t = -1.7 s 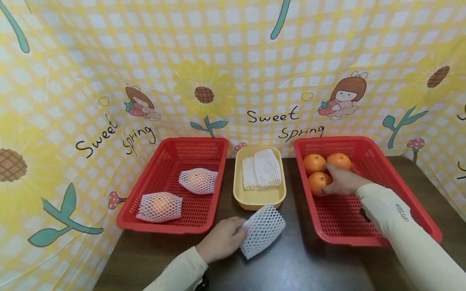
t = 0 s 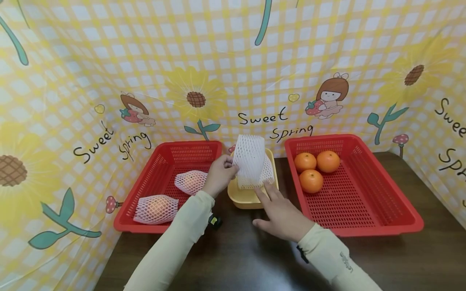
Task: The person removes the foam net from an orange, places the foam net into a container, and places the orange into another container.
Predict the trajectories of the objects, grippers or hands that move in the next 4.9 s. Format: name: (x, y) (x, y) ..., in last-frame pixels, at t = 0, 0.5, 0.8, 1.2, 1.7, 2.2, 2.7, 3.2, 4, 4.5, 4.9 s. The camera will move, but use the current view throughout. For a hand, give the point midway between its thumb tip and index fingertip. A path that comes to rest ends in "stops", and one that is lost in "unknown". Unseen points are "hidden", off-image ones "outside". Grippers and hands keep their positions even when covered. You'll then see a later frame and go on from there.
white foam net: (249, 159) (249, 158) (246, 159) (249, 166) (247, 167) (247, 165) (242, 166) stops
white foam net: (191, 182) (191, 182) (191, 182) (191, 182) (191, 182) (191, 182) (191, 182) (191, 182) (193, 181) (200, 178) (201, 179)
left hand: (230, 165) (231, 160) (230, 158) (233, 168) (234, 172) (236, 156) (224, 149) (199, 162) (184, 179) (196, 180) (197, 181)

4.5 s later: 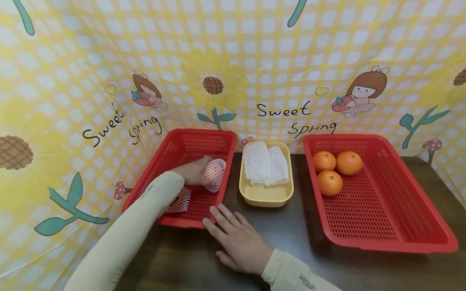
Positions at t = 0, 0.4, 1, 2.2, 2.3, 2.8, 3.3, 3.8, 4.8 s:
white foam net: (214, 174) (215, 175) (207, 165) (207, 166) (208, 166) (216, 174) (232, 186) (246, 195) (277, 238)
orange: (212, 172) (213, 173) (204, 163) (205, 162) (205, 162) (211, 169) (226, 179) (238, 189) (271, 231)
left hand: (207, 172) (208, 173) (197, 162) (199, 162) (199, 163) (206, 169) (219, 178) (232, 188) (265, 229)

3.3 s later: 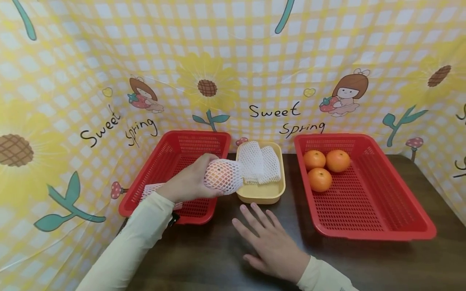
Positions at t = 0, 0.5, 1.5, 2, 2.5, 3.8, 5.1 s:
white foam net: (224, 176) (235, 185) (265, 227) (265, 240) (262, 239) (269, 240) (266, 242)
orange: (220, 175) (232, 185) (263, 226) (265, 239) (263, 238) (267, 239) (272, 242)
left hand: (214, 176) (226, 185) (258, 224) (263, 236) (260, 236) (245, 235) (244, 234)
right hand: (231, 239) (249, 239) (267, 240) (260, 243) (258, 248) (282, 242) (266, 243)

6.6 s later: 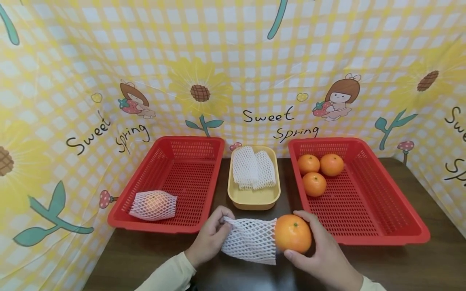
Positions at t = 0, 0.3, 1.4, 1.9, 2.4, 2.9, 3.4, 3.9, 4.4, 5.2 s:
white foam net: (250, 240) (251, 245) (250, 250) (249, 252) (250, 251) (250, 252) (249, 252) (252, 253) (255, 257) (257, 255)
orange: (293, 234) (302, 223) (339, 173) (340, 165) (339, 174) (337, 180) (336, 183) (336, 183) (337, 184) (341, 185)
left hand: (225, 222) (229, 222) (231, 229) (232, 230) (232, 231) (232, 230) (234, 232) (236, 232) (239, 234) (240, 232)
right hand: (280, 229) (290, 219) (327, 169) (328, 162) (327, 169) (325, 176) (325, 178) (325, 177) (325, 178) (311, 169)

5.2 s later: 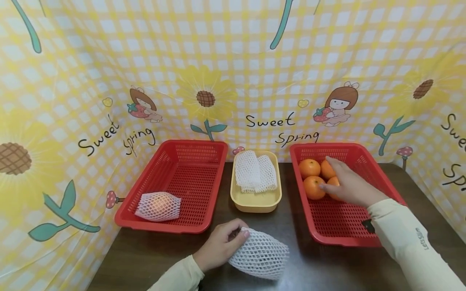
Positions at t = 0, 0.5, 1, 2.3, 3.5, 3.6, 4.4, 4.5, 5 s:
white foam net: (259, 254) (258, 253) (256, 240) (245, 177) (262, 171) (264, 170) (265, 171) (265, 171) (268, 175)
left hand: (242, 232) (241, 231) (238, 220) (225, 161) (260, 151) (264, 150) (266, 152) (266, 150) (266, 174)
right hand: (312, 171) (293, 177) (277, 181) (257, 187) (256, 213) stops

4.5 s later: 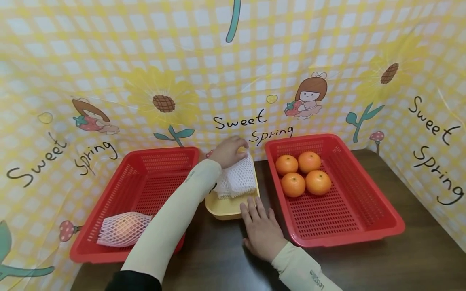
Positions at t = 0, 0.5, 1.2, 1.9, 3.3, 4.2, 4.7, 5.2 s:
orange in white foam net: (124, 229) (124, 229) (124, 229) (124, 229) (124, 229) (132, 227) (134, 222) (135, 216)
left hand: (240, 151) (242, 177) (238, 158) (233, 166) (138, 206) (129, 224) (130, 220) (129, 213)
right hand: (234, 221) (234, 221) (234, 221) (233, 221) (180, 250) (164, 268) stops

